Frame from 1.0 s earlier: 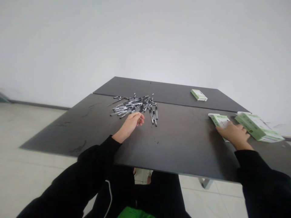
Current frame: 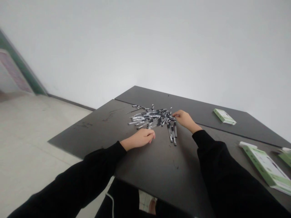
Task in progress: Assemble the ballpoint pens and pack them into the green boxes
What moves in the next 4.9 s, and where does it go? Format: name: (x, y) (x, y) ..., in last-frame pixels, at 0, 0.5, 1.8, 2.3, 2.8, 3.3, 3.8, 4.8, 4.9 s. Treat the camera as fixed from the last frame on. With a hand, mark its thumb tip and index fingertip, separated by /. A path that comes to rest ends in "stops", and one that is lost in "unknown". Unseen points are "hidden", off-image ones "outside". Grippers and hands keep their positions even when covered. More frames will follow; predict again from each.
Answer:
clear pen barrel with black grip: hidden hidden (129, 118) (124, 111) (133, 117) (166, 130) (173, 136) (173, 139) (174, 139)
thin black ink refill: hidden hidden hidden hidden (146, 111) (174, 125) (187, 130) (206, 127) (205, 127)
left hand: (153, 134)/(154, 140) (154, 139)/(154, 145) (132, 118)/(134, 117) (125, 111)/(125, 115) (139, 114)/(141, 122) (176, 132)/(171, 138) (180, 138)/(178, 144) (177, 138)/(179, 147) (177, 139)/(179, 147)
right hand: (178, 117)/(172, 117) (159, 116)/(158, 117) (154, 105)/(149, 107) (133, 111)/(132, 113) (150, 113)/(147, 116) (179, 128)/(178, 129) (190, 124)/(185, 129) (215, 120)/(206, 126) (213, 120)/(204, 127)

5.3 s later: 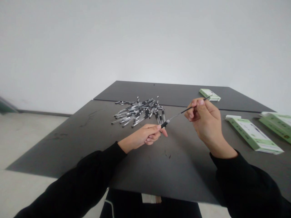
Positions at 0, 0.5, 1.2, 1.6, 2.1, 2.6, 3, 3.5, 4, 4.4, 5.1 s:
clear pen barrel with black grip: (159, 128) (158, 130) (137, 119) (136, 121) (141, 123) (154, 131) (156, 132) (156, 132) (155, 132) stops
small silver pen tip: hidden hidden hidden (157, 97) (165, 100) (174, 119) (171, 122) (172, 120) (167, 125) stops
left hand: (162, 127)/(166, 136) (162, 129)/(164, 140) (141, 114)/(144, 120) (140, 115)/(142, 123) (146, 120)/(147, 128) (158, 129)/(159, 137) (160, 130)/(160, 139) (161, 130)/(161, 139) (159, 128)/(161, 137) (158, 127)/(157, 131) (158, 129)/(155, 135)
right hand: (200, 97)/(192, 107) (200, 99)/(191, 109) (167, 99)/(163, 100) (159, 97)/(157, 96) (166, 96)/(166, 97) (175, 117)/(175, 118) (170, 122)/(171, 122) (172, 119)/(173, 119) (167, 124)/(168, 125) (166, 123)/(166, 124) (164, 123)/(165, 125)

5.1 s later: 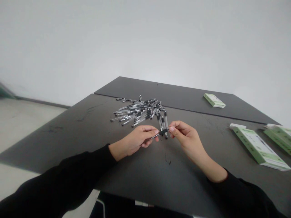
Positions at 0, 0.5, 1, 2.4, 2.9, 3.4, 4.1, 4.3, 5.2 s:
clear pen barrel with black grip: (156, 135) (155, 139) (153, 141) (132, 122) (134, 123) (147, 132) (152, 133) (153, 133) (215, 139)
small silver pen tip: (169, 129) (169, 130) (167, 132) hidden hidden (161, 124) hidden hidden hidden
clear and black pen cap: hidden hidden hidden (160, 103) (166, 98) (169, 121) (164, 127) (164, 129) (207, 126)
left hand: (161, 132)/(157, 138) (161, 133)/(161, 137) (163, 136)/(161, 141) (142, 117)/(145, 122) (145, 119)/(148, 124) (155, 131)/(156, 136) (157, 134)/(152, 142) (159, 135)/(154, 143) (152, 138)/(154, 143)
right hand: (169, 127)/(169, 129) (168, 128)/(169, 131) (167, 129)/(168, 132) (164, 103)/(161, 104) (167, 100)/(165, 96) (173, 118)/(175, 116) (163, 129)/(165, 127) (162, 131)/(164, 130) (205, 126)/(210, 124)

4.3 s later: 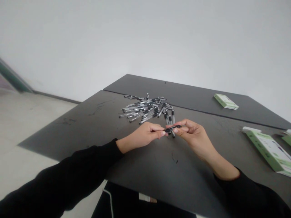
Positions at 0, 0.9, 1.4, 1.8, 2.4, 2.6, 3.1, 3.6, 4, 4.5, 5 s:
clear pen barrel with black grip: (164, 131) (226, 141) stops
clear and black pen cap: (176, 127) (217, 127) stops
clear pen barrel with black grip: hidden (172, 124) (171, 124) (178, 125) (113, 112) (109, 113) (108, 111) (107, 110) (110, 110) (108, 108) (103, 103)
left hand: (167, 133)/(162, 140) (160, 136)/(161, 141) (156, 122)/(165, 135) (161, 123)/(167, 132) (123, 105)/(123, 111) (120, 109)/(119, 114) (119, 108)/(119, 114) (117, 108)/(117, 112) (118, 108)/(118, 113) (117, 108)/(117, 112) (115, 104)/(111, 109)
right hand: (172, 130)/(173, 128) (214, 127)/(219, 126) (172, 128)/(176, 134) (176, 133)/(181, 141) (154, 97)/(150, 98) (149, 91)/(147, 89) (152, 89)/(151, 91) (148, 100)/(146, 105) (143, 114)/(138, 115) (137, 102)/(135, 105) (135, 102)/(135, 104)

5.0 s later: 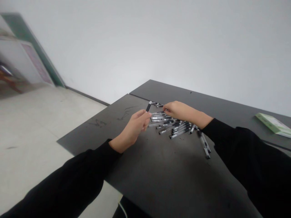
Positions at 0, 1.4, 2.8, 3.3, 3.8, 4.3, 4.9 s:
clear pen barrel with black grip: (146, 114) (227, 169) (226, 168) (225, 171) (224, 163) (217, 165) (221, 166)
thin black ink refill: (163, 111) outside (248, 161) hidden hidden hidden hidden
small silver pen tip: hidden hidden (274, 162) (260, 172) (251, 161) (250, 164) (249, 160)
left hand: (152, 114)/(148, 119) (246, 172)/(236, 182) (240, 169)/(231, 182) (241, 173)/(230, 185) (236, 163)/(230, 169) (231, 160)/(222, 173) (230, 157)/(224, 166)
right hand: (166, 112)/(164, 114) outside (285, 162)/(263, 142) (266, 170)/(241, 150) (254, 158)/(236, 155) (252, 159)/(234, 158) (251, 154)/(235, 154)

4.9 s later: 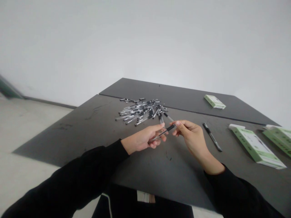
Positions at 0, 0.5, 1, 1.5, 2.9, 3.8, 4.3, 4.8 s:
clear pen barrel with black grip: (162, 134) (164, 130) (148, 115) (95, 104) (163, 133) (224, 124) (216, 136) (216, 137)
small silver pen tip: (176, 125) (178, 123) (165, 107) (113, 94) hidden hidden hidden hidden
clear and black pen cap: hidden hidden hidden hidden (177, 126) (229, 110) (208, 126) (208, 126)
left hand: (167, 127)/(166, 134) (166, 126)/(168, 134) (152, 114)/(151, 120) (107, 104)/(109, 106) (160, 134)/(161, 138) (169, 125)/(172, 132) (148, 124)/(151, 126) (149, 124)/(151, 127)
right hand: (175, 120)/(171, 124) (178, 119)/(174, 122) (172, 113)/(170, 112) (144, 96)/(140, 96) (175, 126)/(174, 123) (219, 118)/(216, 127) (211, 129)/(217, 136) (171, 119)/(175, 122)

